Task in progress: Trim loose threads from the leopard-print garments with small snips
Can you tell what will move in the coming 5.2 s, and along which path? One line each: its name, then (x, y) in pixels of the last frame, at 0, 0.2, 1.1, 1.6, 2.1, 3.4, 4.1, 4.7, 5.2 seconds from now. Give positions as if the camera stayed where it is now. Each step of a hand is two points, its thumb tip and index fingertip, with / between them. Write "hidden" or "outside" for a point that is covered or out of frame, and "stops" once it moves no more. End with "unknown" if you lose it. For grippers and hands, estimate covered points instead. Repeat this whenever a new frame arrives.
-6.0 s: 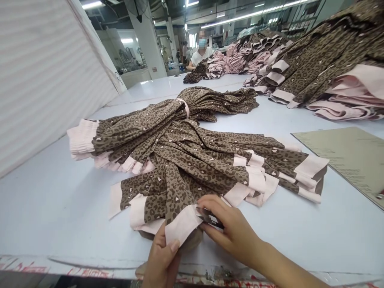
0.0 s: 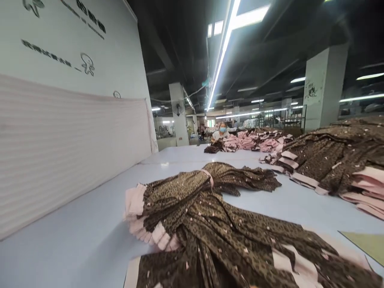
leopard-print piece with pink cuff: hidden outside (220, 282) (225, 284) outside outside outside hidden hidden
leopard-print piece with pink cuff: hidden hidden hidden hidden (251, 274) outside outside outside outside
leopard-print piece with pink cuff: hidden hidden hidden hidden hidden hidden hidden (250, 276) outside

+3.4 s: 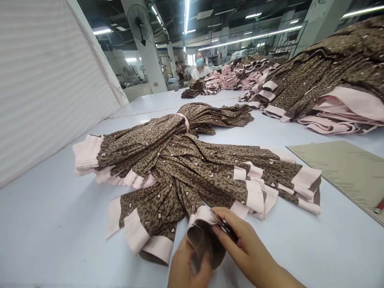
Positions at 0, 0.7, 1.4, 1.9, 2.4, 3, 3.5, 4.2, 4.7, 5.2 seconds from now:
small black thread snips: (224, 226) (218, 228) (284, 189) (247, 235) (245, 272) (248, 284) (246, 251) (245, 219) (239, 242) (280, 196)
leopard-print piece with pink cuff: (197, 208) (192, 215) (181, 220) (170, 225) (170, 225) (170, 225) (170, 225) (170, 225) (170, 225) hidden
leopard-print piece with pink cuff: hidden hidden (211, 192) (208, 203) (207, 214) (209, 217) (207, 217) (205, 208) (200, 210) (177, 221)
left hand: (197, 244)/(196, 228) (201, 231)/(207, 225) unknown
right hand: (215, 227)/(210, 227) (215, 237)/(218, 245) (269, 188)/(262, 181) (248, 245)/(245, 246) (234, 269)/(230, 276) outside/(235, 285) unknown

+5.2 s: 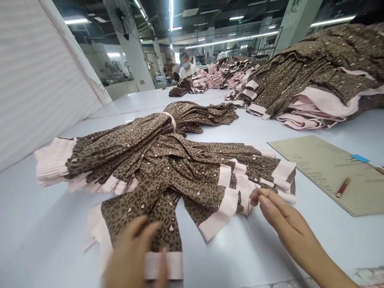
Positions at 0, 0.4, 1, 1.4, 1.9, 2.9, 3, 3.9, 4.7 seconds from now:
small black thread snips: (259, 192) (251, 213) (230, 233) (222, 218) (217, 230) (212, 240) (210, 241) (265, 193) (219, 251)
leopard-print piece with pink cuff: (198, 200) (199, 197) (183, 214) (182, 215) (179, 217) (178, 215) (177, 214) (161, 218) (161, 218)
leopard-print piece with pink cuff: hidden hidden hidden hidden hidden hidden hidden (204, 185) (188, 221)
left hand: (175, 251)/(178, 227) (217, 214)/(220, 214) (180, 240)/(182, 240) (197, 226)/(203, 229) (198, 227)/(204, 233) (188, 219)/(196, 219) (188, 220)/(196, 220) (199, 230)/(198, 211) (200, 245)/(187, 256)
right hand: (257, 197)/(251, 203) (246, 213)/(239, 215) (215, 229)/(217, 241) (214, 217)/(215, 215) (210, 229)/(216, 243) (201, 245)/(207, 251) (201, 241)/(207, 253) (264, 194)/(260, 208) (209, 258)/(219, 267)

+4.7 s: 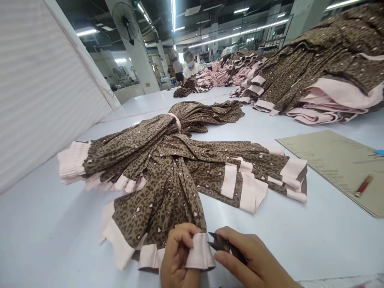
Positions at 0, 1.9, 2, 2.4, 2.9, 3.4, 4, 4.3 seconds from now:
small black thread snips: (224, 246) (255, 202) (254, 187) (255, 189) (223, 219) (225, 230) (220, 244) (217, 237)
leopard-print piece with pink cuff: (193, 216) hidden (181, 195) hidden hidden hidden hidden hidden
leopard-print piece with pink cuff: (210, 176) (210, 176) (210, 176) (212, 170) (197, 192) (193, 194) (194, 199) (193, 199)
right hand: (214, 252)/(224, 261) (244, 200)/(256, 218) (252, 185)/(258, 203) (248, 185)/(251, 199) (216, 223)/(214, 216) (215, 235)/(218, 238) (209, 251)/(221, 253) (210, 242)/(218, 246)

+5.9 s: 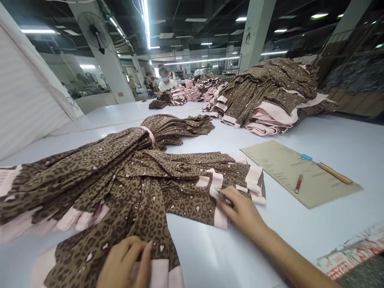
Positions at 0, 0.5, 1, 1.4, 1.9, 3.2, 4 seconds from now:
small black thread snips: (223, 198) (218, 252) (222, 238) (218, 262) (217, 269) (217, 275) (229, 237)
leopard-print piece with pink cuff: (195, 204) (189, 230) (180, 233) (177, 234) (176, 233) (132, 242) (132, 242)
leopard-print piece with pink cuff: hidden (204, 200) (204, 200) (204, 200) (204, 200) (182, 235) (181, 235)
right hand: (221, 203)/(217, 202) (218, 251)/(202, 238) (212, 239)/(215, 247) (209, 267)/(213, 277) (202, 272)/(209, 282) (200, 278)/(211, 283) (215, 238)/(218, 248)

